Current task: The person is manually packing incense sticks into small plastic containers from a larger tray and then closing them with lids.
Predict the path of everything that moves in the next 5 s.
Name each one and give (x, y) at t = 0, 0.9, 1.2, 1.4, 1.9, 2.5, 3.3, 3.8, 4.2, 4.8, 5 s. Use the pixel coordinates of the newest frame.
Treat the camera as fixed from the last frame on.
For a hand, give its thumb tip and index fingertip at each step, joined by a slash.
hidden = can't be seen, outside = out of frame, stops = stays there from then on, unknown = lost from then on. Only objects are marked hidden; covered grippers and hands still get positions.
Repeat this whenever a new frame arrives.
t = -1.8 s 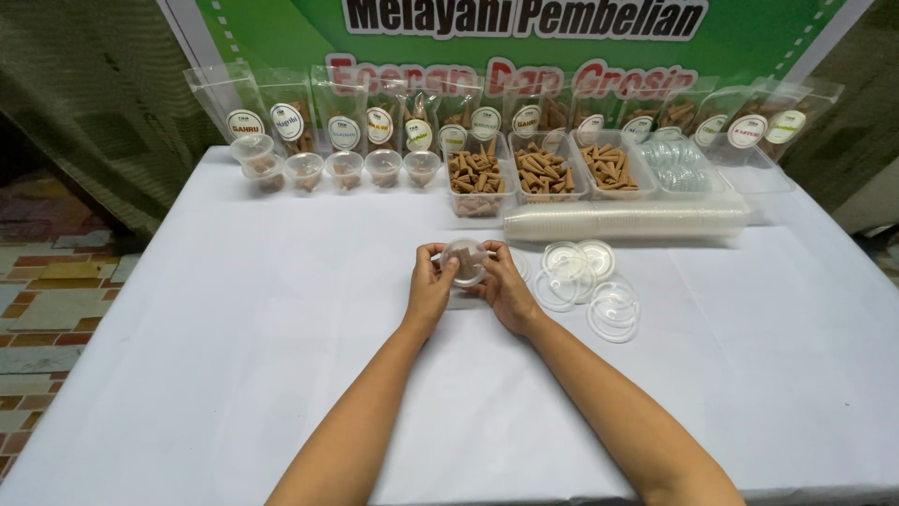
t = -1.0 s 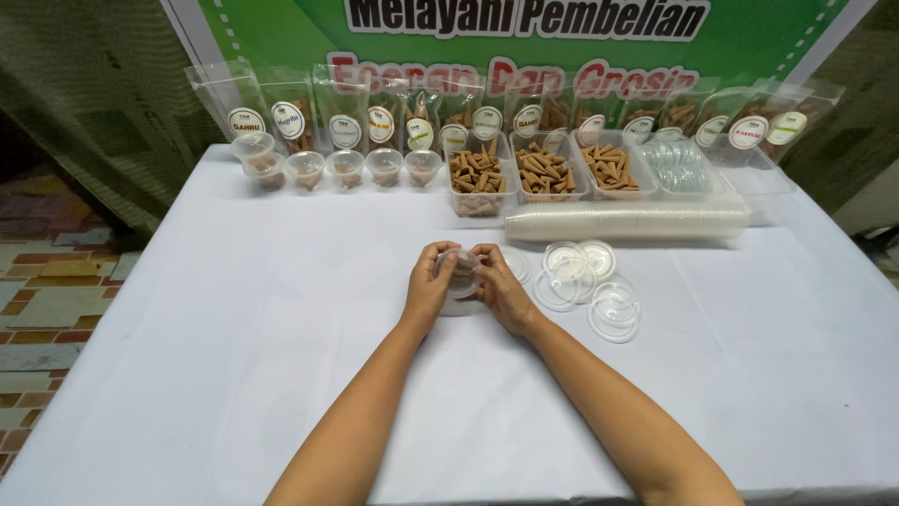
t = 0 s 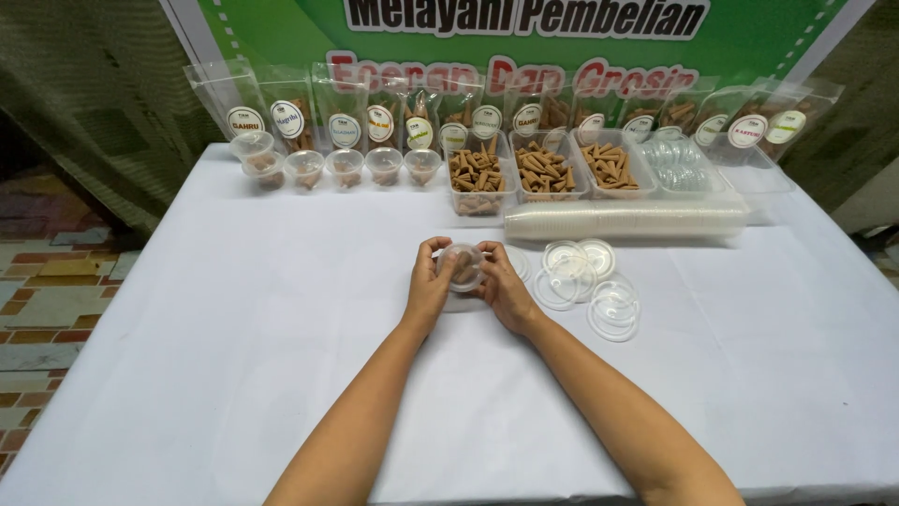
lidded clear plastic cup of incense cones: (461, 267) (461, 269) (467, 261) (464, 268) (462, 268) (434, 243) (332, 176) (304, 153) stops
left hand: (453, 252)/(452, 243) (454, 254)/(458, 246) (454, 257)/(450, 246) (449, 252)/(455, 249) (447, 252)/(453, 248) (428, 247)/(414, 234) (321, 189)/(309, 181) (283, 173)/(282, 153) (283, 178)/(281, 161) stops
right hand: (478, 257)/(475, 246) (476, 256)/(472, 246) (484, 252)/(481, 243) (477, 256)/(474, 248) (476, 257)/(474, 247) (451, 239)/(453, 228) (345, 177)/(351, 169) (327, 165)/(329, 147) (327, 177)/(331, 152) (320, 184)/(311, 160) (320, 185)/(310, 163)

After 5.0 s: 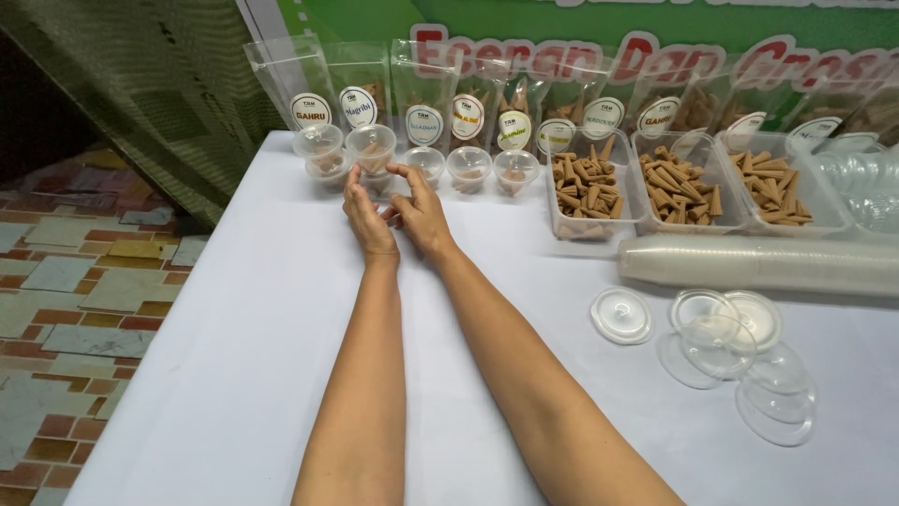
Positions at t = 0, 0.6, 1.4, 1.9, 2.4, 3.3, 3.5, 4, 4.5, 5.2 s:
small clear plastic cup: hidden hidden hidden (643, 268) (609, 260) (570, 269) (570, 267) (568, 263) stops
left hand: (351, 185)/(358, 165) (372, 195)/(367, 188) (580, 287)/(601, 263) (648, 287)/(661, 240) (607, 279)/(622, 230) (577, 291)/(561, 250) (574, 290)/(560, 248) (579, 288)/(557, 241) stops
right hand: (395, 194)/(385, 166) (409, 234)/(387, 210) (678, 274)/(665, 248) (669, 280)/(666, 251) (671, 280)/(669, 250) (595, 215)/(596, 225) (579, 206)/(580, 226) (568, 210)/(577, 238) (569, 208)/(577, 235) (587, 207)/(583, 204)

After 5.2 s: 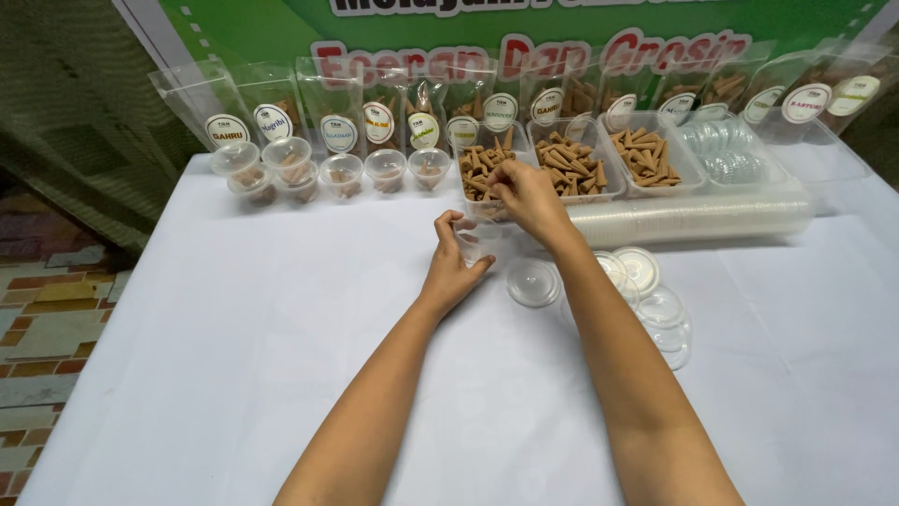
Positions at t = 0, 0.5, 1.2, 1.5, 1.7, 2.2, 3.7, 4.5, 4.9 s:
brown incense cone: (490, 191) (473, 235) (473, 248) (474, 246) (474, 246) (474, 248) hidden hidden hidden
right hand: (492, 188)/(488, 186) (482, 240)/(477, 234) (483, 187)/(503, 213) (478, 187)/(505, 211) (479, 187)/(502, 207) (475, 191)/(486, 207) (480, 240)/(472, 239) (484, 185)/(495, 197) (478, 186)/(495, 198)

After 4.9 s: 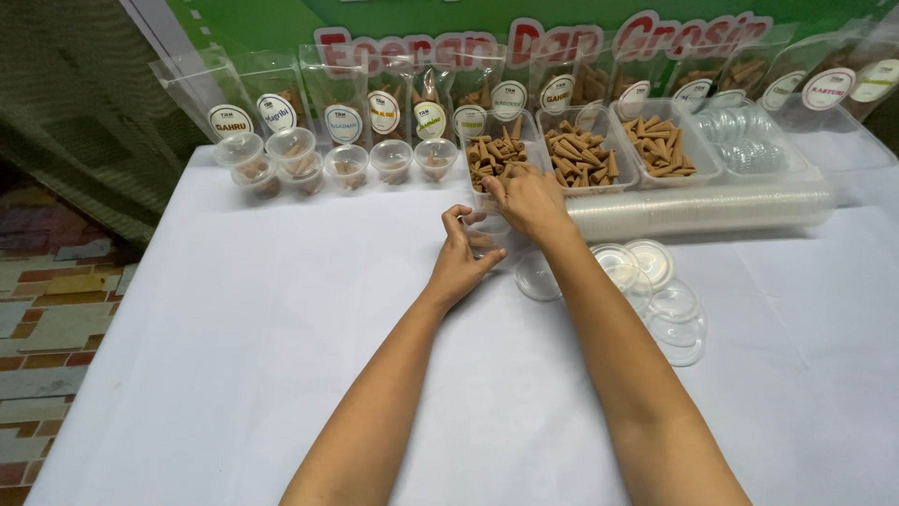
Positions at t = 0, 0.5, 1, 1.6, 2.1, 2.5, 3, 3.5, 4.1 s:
brown incense cone: hidden hidden (489, 177) (476, 222) hidden hidden hidden hidden hidden
right hand: (485, 178)/(502, 191) (488, 174)/(503, 196) (497, 183)/(490, 171) (485, 235)/(475, 231) (495, 180)/(491, 183) (504, 169)/(505, 177) (514, 175)/(507, 169) (511, 179)/(508, 173) (507, 163)/(501, 137)

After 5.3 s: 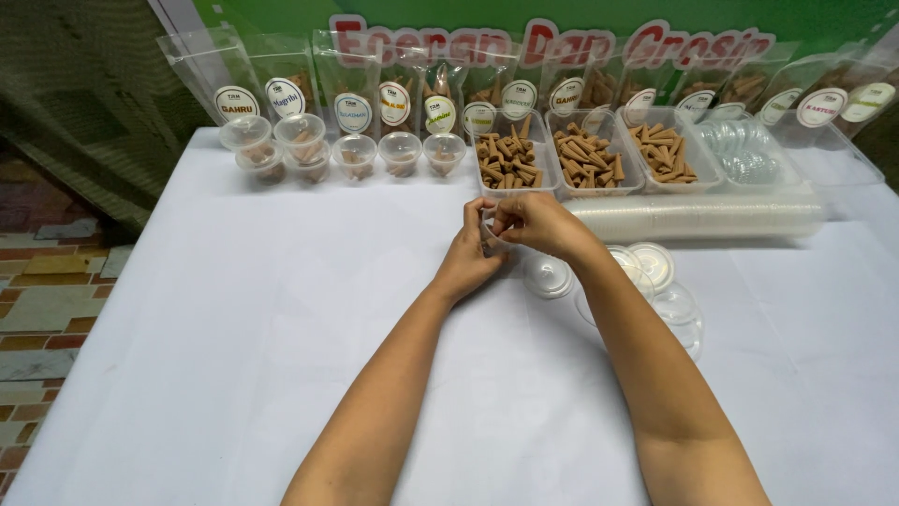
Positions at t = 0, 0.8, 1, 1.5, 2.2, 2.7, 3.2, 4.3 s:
small clear plastic cup: (497, 233) (498, 230) (496, 228) (480, 252) (497, 280) (503, 281) (518, 286) (493, 274)
round clear plastic lid: (549, 273) (549, 273) (549, 273) (539, 273) (551, 258) (551, 254) (517, 272) (495, 269)
left hand: (506, 256)/(496, 204) (508, 258)/(494, 206) (504, 255)/(486, 205) (496, 274)/(466, 227) (510, 308)/(487, 259) (516, 308)/(491, 254) (534, 313)/(510, 270) (488, 264)/(475, 250)
right hand: (503, 239)/(497, 235) (501, 217)/(506, 216) (522, 220)/(529, 219) (532, 289)/(531, 257) (552, 260)/(547, 250) (555, 252)/(562, 223) (534, 258)/(521, 242) (516, 267)/(511, 251)

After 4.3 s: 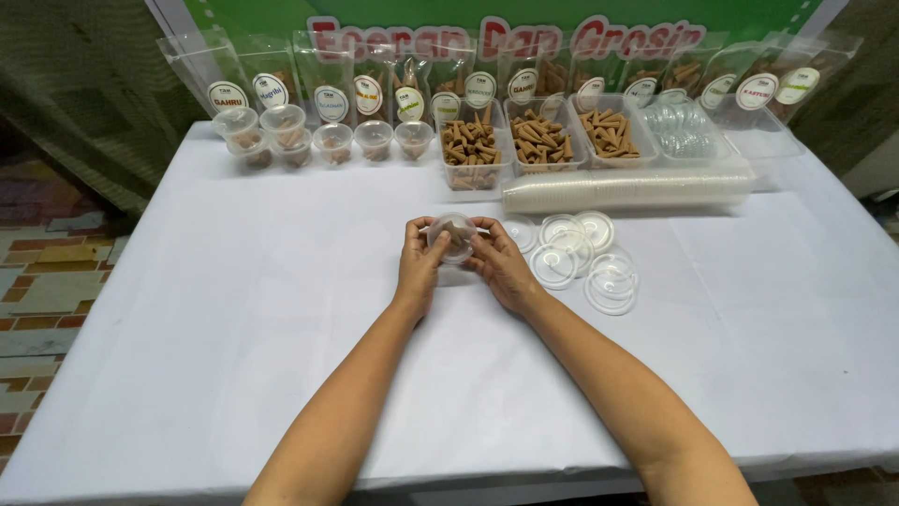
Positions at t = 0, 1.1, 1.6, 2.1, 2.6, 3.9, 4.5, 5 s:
small clear plastic cup: (454, 242) (455, 252) (452, 257) (452, 259) (452, 260) (457, 247) stops
round clear plastic lid: (454, 236) (455, 248) (452, 254) (452, 255) (452, 256) (457, 243) stops
left hand: (449, 232)/(438, 221) (452, 232)/(455, 229) (447, 231)/(452, 235) (448, 234)/(454, 237) (449, 234)/(455, 238) (448, 233)/(445, 229) stops

